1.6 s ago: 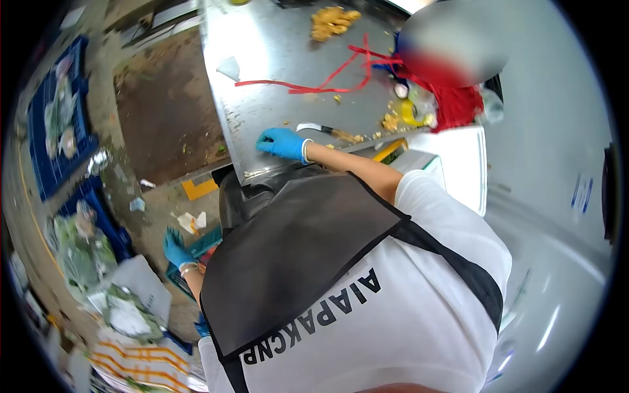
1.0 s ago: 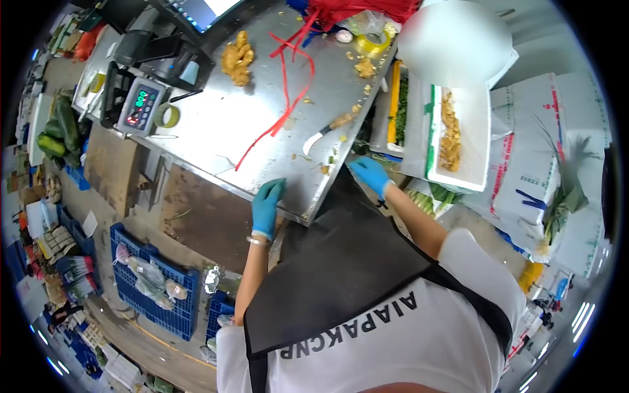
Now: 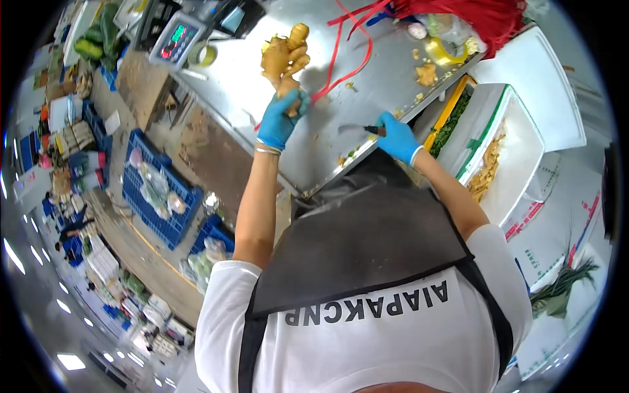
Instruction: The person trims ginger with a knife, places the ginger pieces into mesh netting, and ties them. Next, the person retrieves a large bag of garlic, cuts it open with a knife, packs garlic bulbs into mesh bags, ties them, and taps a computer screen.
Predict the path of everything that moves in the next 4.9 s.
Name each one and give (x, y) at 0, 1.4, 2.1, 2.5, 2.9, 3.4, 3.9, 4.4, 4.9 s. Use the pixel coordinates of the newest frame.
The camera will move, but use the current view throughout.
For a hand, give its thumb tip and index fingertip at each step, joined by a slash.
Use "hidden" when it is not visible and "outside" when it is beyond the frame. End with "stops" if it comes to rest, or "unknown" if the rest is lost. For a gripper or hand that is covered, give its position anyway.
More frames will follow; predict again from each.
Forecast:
large knobby ginger root: (285, 57) (301, 124) (330, 157) (342, 114) (286, 150) (273, 176) (308, 184) (356, 157) (324, 140)
curved knife with wooden handle: (371, 129) hidden hidden (365, 133) (319, 129) (299, 160) (353, 178) (370, 168) (401, 161)
left hand: (290, 92)/(297, 86) (301, 152)/(305, 156) (311, 182)/(311, 163) (298, 150)/(282, 136) (262, 150)/(282, 134) (250, 176)/(266, 161) (287, 165)/(305, 162) (332, 159)/(354, 155) (311, 152)/(335, 147)
right hand: (380, 135)/(380, 123) (313, 144)/(311, 141) (339, 171)/(336, 162) (342, 110)/(340, 117) (304, 130)/(303, 131) (286, 177)/(291, 167) (338, 185)/(335, 192) (370, 175)/(373, 167) (382, 159)/(383, 146)

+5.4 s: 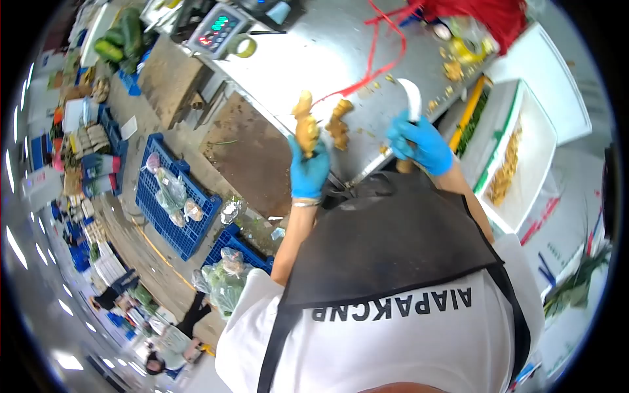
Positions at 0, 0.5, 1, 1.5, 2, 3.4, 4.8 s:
large knobby ginger root: (306, 125) (265, 167) (270, 169) stops
curved knife with wooden handle: (412, 120) (406, 109) (401, 103) (387, 100) (402, 97) stops
red mesh net bag: (349, 89) (349, 89) (349, 89) (349, 89) (308, 93) (342, 136) (354, 137)
left hand: (291, 139)/(310, 130) (266, 173)/(271, 168) (276, 172)/(282, 171) (278, 142)/(271, 136) (307, 103)/(316, 104) (316, 128)/(337, 134) (340, 140)/(336, 124)
right hand: (398, 122)/(391, 129) (431, 140)/(441, 126) (401, 105)/(396, 97) (381, 105)/(383, 100) (341, 115)/(338, 117) (350, 134)/(350, 138) (362, 107)/(363, 113)

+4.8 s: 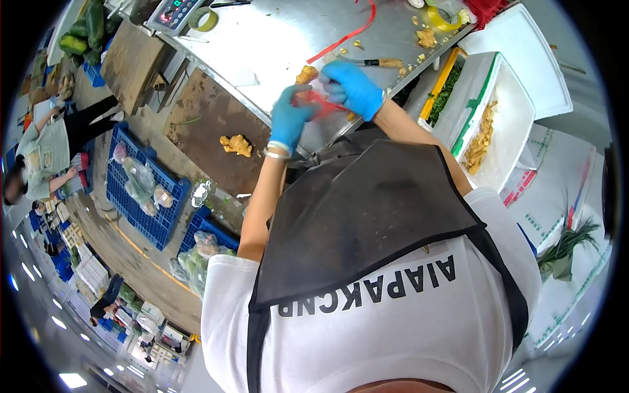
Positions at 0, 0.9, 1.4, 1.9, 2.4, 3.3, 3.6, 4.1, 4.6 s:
large knobby ginger root: (236, 145) (236, 145) (236, 145) (236, 145) (236, 145) (314, 137) (330, 81) (335, 66) (366, 56)
red mesh net bag: (319, 102) (299, 105) (277, 121) (233, 148) (235, 142) (322, 136) (331, 86) (331, 68) (361, 56)
left hand: (304, 105)/(299, 89) (263, 99)/(266, 93) (252, 124)/(252, 122) (240, 172)/(244, 168) (229, 144)/(229, 145) (299, 131)/(309, 121) (302, 98)/(315, 90) (280, 90)/(292, 84) (335, 97)/(303, 59)
right hand: (326, 68)/(328, 75) (313, 81)/(312, 76) (288, 92)/(277, 95) (213, 124)/(215, 128) (232, 135)/(239, 133) (347, 115)/(344, 126) (365, 76)/(356, 77) (368, 33)/(356, 45) (389, 28)/(383, 48)

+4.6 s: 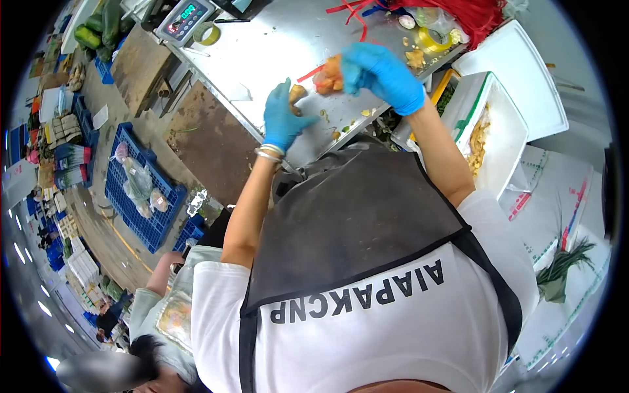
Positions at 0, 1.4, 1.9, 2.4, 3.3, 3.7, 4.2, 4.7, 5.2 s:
large knobby ginger root: (331, 76) (328, 126) (276, 128) (288, 135) (295, 134) (294, 133) (284, 121) (274, 171) (269, 199)
slender branched ginger piece: (297, 97) (297, 97) (297, 97) (297, 97) (297, 97) (297, 97) (293, 103) (289, 109) (286, 118)
red mesh net bag: (331, 76) (305, 116) (273, 128) (279, 134) (280, 130) (276, 125) (266, 113) (204, 155) (246, 216)
left hand: (315, 115)/(287, 78) (263, 88)/(263, 84) (250, 97)/(256, 89) (262, 125)/(269, 119) (278, 133)/(283, 131) (269, 126)/(275, 123) (285, 128)/(293, 125) (224, 177)/(235, 178) (261, 214)/(267, 209)
right hand: (354, 48)/(349, 67) (305, 119)/(308, 125) (283, 86)/(291, 89) (265, 93)/(257, 110) (278, 122)/(286, 121) (279, 125)/(280, 126) (241, 87)/(238, 92) (301, 85)/(298, 92) (278, 109)/(280, 98)

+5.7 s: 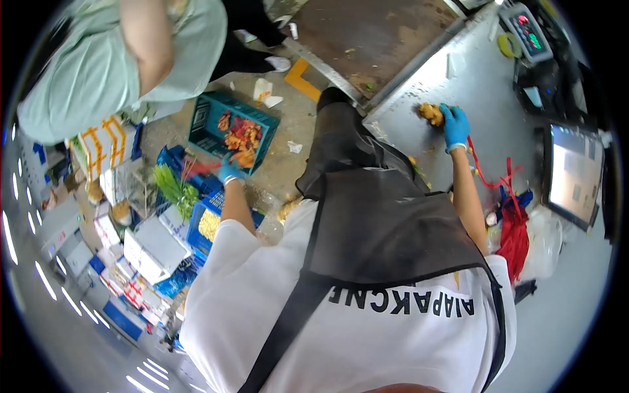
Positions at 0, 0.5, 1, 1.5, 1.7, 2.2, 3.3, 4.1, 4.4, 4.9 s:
slender branched ginger piece: (430, 114) (448, 103) (403, 47) (348, 35) (359, 37) stops
curved knife with wooden handle: (455, 189) (455, 189) (455, 189) (455, 189) (456, 188) hidden (368, 275) (388, 237) (382, 254) (371, 281)
small ginger chunk: (466, 224) (466, 224) (466, 224) (466, 224) (466, 224) (466, 224) (421, 274) hidden hidden hidden
thick stubby ginger piece: hidden hidden hidden hidden hidden hidden (397, 288) (388, 270) (390, 268) (387, 302)
left hand: (237, 155)/(233, 152) (408, 99)/(408, 89) (410, 63)/(408, 66) (354, 43)/(353, 44) (363, 39)/(362, 39) (447, 187)/(451, 182) (423, 274)/(425, 268) (371, 275)/(371, 266) (370, 274)/(369, 266) (374, 279)/(371, 275)
right hand: (444, 107)/(444, 108) (452, 101)/(446, 90) (437, 125)/(435, 131) (439, 169)/(445, 174) (455, 196)/(470, 200) (439, 218)/(444, 218) (372, 278)/(371, 278) (384, 248)/(387, 247) (386, 249)/(386, 247) (381, 289)/(379, 282)

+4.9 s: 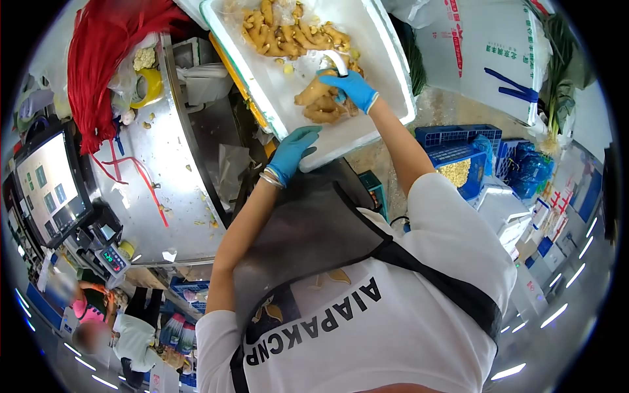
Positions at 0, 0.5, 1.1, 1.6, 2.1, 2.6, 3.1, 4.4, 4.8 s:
slender branched ginger piece: (224, 259) (224, 259) (224, 259) (224, 259) (224, 259) (224, 259) (223, 260) (202, 288) (221, 275)
curved knife with wooden handle: (342, 72) (336, 90) (275, 124) (229, 171) (204, 200) (190, 218) (188, 216) (198, 273) (218, 268)
thick stubby ginger piece: (316, 89) (261, 115) (234, 176) (241, 244) (223, 283) (225, 269) stops
small ginger knob: hidden hidden hidden hidden hidden hidden hidden (226, 291) (247, 285)
left hand: (314, 134)/(319, 128) (250, 102)/(273, 93) (246, 154)/(248, 144) (278, 242)/(271, 208) (227, 275)/(227, 277) (227, 268)/(227, 269) (229, 257)/(236, 254) (223, 291)/(222, 286) (246, 282)/(245, 281)
right hand: (325, 76)/(324, 78) (308, 100)/(308, 84) (272, 125)/(245, 109) (316, 81)/(310, 70) (202, 211)/(193, 195) (188, 224)/(190, 217) (188, 223)/(189, 216) (199, 284)/(204, 279) (222, 273)/(219, 267)

